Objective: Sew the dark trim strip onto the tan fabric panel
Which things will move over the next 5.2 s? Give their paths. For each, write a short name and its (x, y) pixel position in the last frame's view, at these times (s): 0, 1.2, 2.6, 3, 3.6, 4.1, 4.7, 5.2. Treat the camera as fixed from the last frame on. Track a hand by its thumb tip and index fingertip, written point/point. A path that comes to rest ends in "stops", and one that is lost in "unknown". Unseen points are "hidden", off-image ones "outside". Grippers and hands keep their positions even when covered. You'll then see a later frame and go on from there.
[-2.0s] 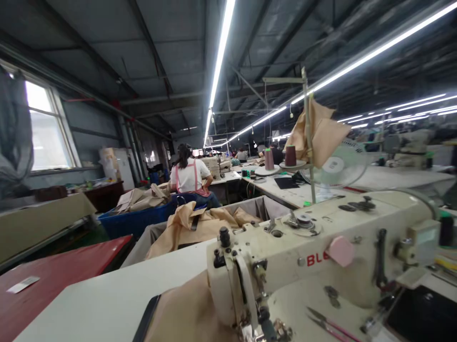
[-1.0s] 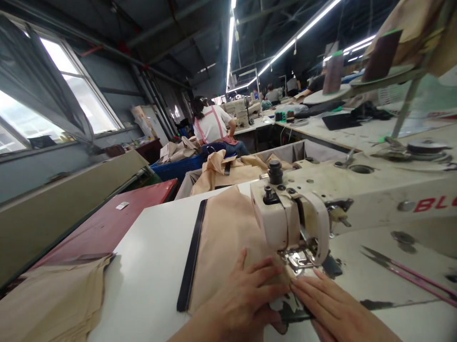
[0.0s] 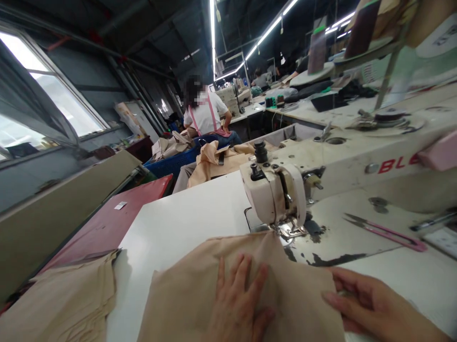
tan fabric panel with dark trim: (239, 299) (228, 290) (221, 296) (218, 283) (215, 253) (212, 241) stops
left hand: (268, 314)/(267, 272) (272, 238)/(272, 242) (296, 317)/(301, 296) (305, 302)/(295, 279) (285, 265)/(286, 246) (280, 249)/(285, 246) (282, 251)/(287, 246) (279, 247)/(285, 245)
right hand: (320, 296)/(305, 286) (305, 300)/(291, 283) (312, 322)/(301, 334) unknown

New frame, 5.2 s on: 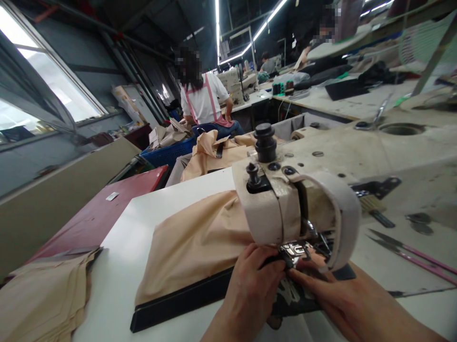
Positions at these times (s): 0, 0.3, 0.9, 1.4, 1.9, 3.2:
tan fabric panel with dark trim: (196, 254) (195, 253) (202, 239) (202, 236) (200, 240) (194, 246)
left hand: (281, 270)/(290, 266) (283, 269)/(290, 268) (281, 268)/(292, 265) (279, 269)/(290, 268) (279, 268)/(289, 269) (271, 245)/(277, 255)
right hand: (318, 280)/(288, 277) (320, 282)/(284, 274) (316, 281)/(286, 278) (318, 281)/(285, 276) (322, 285)/(285, 269) (323, 279)/(292, 263)

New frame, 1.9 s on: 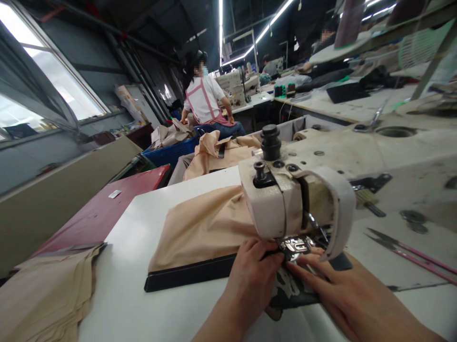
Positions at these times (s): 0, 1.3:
left hand: (280, 263)/(289, 264) (273, 241)/(278, 251)

